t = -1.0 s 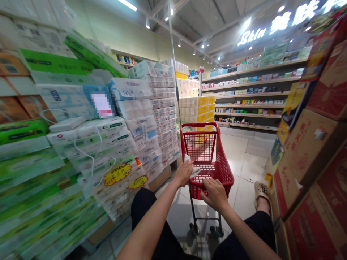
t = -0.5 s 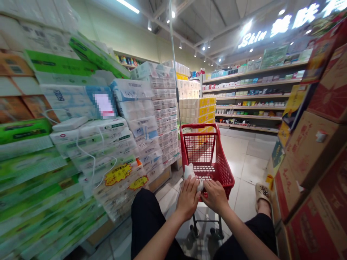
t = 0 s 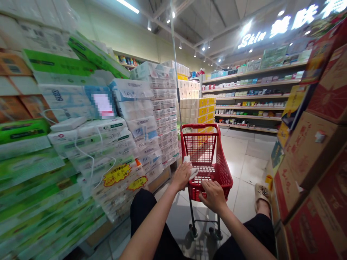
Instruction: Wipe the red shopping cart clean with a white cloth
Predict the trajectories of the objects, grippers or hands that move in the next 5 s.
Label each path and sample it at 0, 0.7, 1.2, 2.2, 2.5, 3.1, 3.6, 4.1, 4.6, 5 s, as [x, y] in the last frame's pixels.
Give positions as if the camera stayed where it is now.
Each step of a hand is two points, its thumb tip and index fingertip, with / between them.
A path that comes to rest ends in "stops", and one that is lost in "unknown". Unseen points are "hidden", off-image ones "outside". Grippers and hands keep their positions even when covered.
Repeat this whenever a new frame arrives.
red shopping cart: [207, 165] [206, 165] [204, 165] [201, 165] [201, 166] [201, 165] [201, 166] [199, 166] [198, 164] [198, 163]
white cloth: [191, 168] [199, 176] [193, 169] [195, 169] [193, 166] [204, 174] [187, 161] [205, 176] [189, 162] [206, 172]
left hand: [191, 170]/[194, 167] [201, 180]/[204, 176] [196, 173]/[198, 170] [197, 171]/[200, 168] [197, 170]/[199, 167] [211, 181]/[213, 176] [191, 164]/[193, 162] [211, 185]/[213, 177] [195, 169]/[197, 163] [215, 181]/[215, 171]
right hand: [203, 191]/[202, 188] [216, 188]/[215, 189] [205, 189]/[207, 190] [209, 188]/[214, 192] [209, 187]/[212, 188] [212, 184]/[214, 186] [211, 186]/[215, 188] [213, 187]/[216, 188] [211, 183]/[215, 186] [214, 182]/[217, 182]

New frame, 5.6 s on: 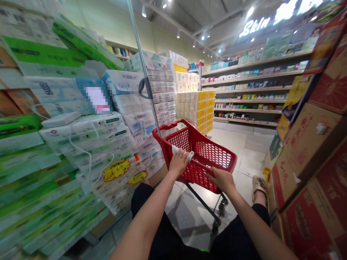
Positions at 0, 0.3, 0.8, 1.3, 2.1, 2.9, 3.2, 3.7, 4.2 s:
white cloth: [183, 152] [204, 167] [179, 152] [204, 167] [205, 169] [199, 165] [200, 166] [185, 158] [190, 162]
left hand: [188, 158]/[189, 153] [211, 174]/[212, 165] [183, 159]/[186, 152] [211, 176]/[213, 166] [215, 178]/[214, 167] [206, 172]/[206, 164] [203, 173]/[206, 165] [193, 166]/[194, 159] [191, 167]/[195, 160]
right hand: [208, 174]/[214, 175] [212, 175]/[213, 173] [208, 174]/[214, 174] [212, 175]/[215, 174] [216, 175]/[216, 175] [210, 174]/[213, 173] stops

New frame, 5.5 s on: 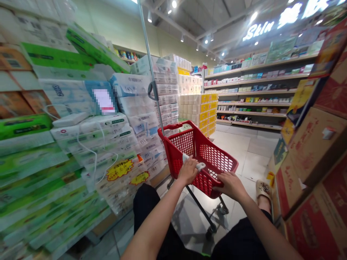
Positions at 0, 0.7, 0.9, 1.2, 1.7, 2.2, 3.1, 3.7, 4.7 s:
white cloth: [194, 162] [194, 176] [195, 176] [195, 174] [189, 176] [192, 177] [184, 167] [195, 177] [198, 180]
left hand: [197, 168]/[200, 165] [198, 189]/[204, 182] [197, 189]/[204, 183] [197, 184]/[202, 180] [190, 189]/[197, 184] [193, 191]/[200, 185] [184, 180]/[188, 174] [203, 189]/[205, 176] [197, 181]/[197, 165]
right hand: [214, 187]/[221, 183] [203, 186]/[204, 184] [206, 189]/[207, 181] [211, 184]/[216, 179] [207, 189]/[212, 185] [209, 192]/[215, 188] [209, 185]/[208, 179] [209, 184]/[207, 180] [212, 176]/[212, 163]

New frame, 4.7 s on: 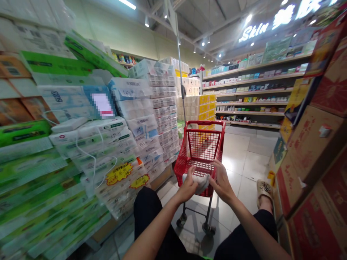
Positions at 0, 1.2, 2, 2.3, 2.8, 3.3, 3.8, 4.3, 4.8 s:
white cloth: [197, 182] [210, 169] [206, 168] [207, 177] [211, 170] [207, 177] [211, 173] [210, 179] [211, 167]
left hand: [196, 183]/[196, 167] [193, 178]/[192, 182] [193, 178]/[192, 183] [193, 178]/[193, 183] [194, 181]/[194, 186] [192, 180]/[191, 185] [198, 191]/[197, 181] [197, 190]/[198, 176] [197, 191]/[198, 178]
right hand: [211, 177]/[210, 165] [209, 167]/[207, 168] [209, 168]/[205, 166] [208, 179]/[203, 173] [211, 172]/[207, 165] [205, 181]/[202, 172] [210, 177]/[207, 171] [201, 185]/[199, 182] [215, 169]/[210, 164]

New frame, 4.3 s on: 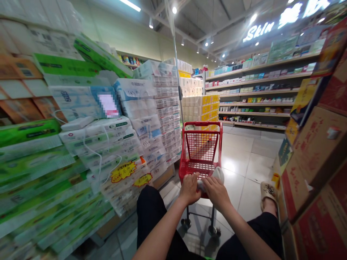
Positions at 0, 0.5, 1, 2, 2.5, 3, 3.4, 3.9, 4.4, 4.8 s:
white cloth: [213, 178] [214, 167] [215, 178] [216, 169] [214, 171] [212, 178] [216, 170] [213, 175] [215, 178] [211, 179]
right hand: [204, 184]/[202, 182] [218, 169]/[213, 164] [203, 189]/[202, 176] [218, 167]/[214, 162] [216, 170]/[212, 167] [212, 178]/[208, 171] [215, 169]/[212, 164] [214, 174]/[210, 166] [211, 188]/[208, 176] [203, 186]/[198, 176]

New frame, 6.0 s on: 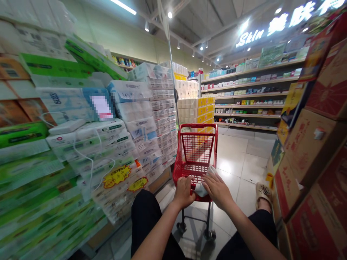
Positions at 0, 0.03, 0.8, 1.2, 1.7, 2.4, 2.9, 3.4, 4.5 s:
white cloth: [206, 182] [206, 183] [205, 183] [207, 173] [191, 192] [196, 185] [196, 177] [204, 173] [193, 188]
left hand: [192, 194]/[194, 182] [193, 194]/[195, 182] [189, 192]/[191, 181] [183, 191]/[185, 185] [174, 183]/[175, 182] [171, 183]/[173, 182] [190, 182]/[190, 176] [201, 189]/[199, 191] [190, 189]/[189, 193]
right hand: [204, 184]/[201, 177] [205, 183]/[202, 177] [204, 189]/[200, 181] [208, 167]/[205, 164] [192, 189]/[189, 188] [195, 181]/[192, 180] [190, 186]/[188, 180] [202, 170]/[200, 169] [190, 188]/[189, 183]

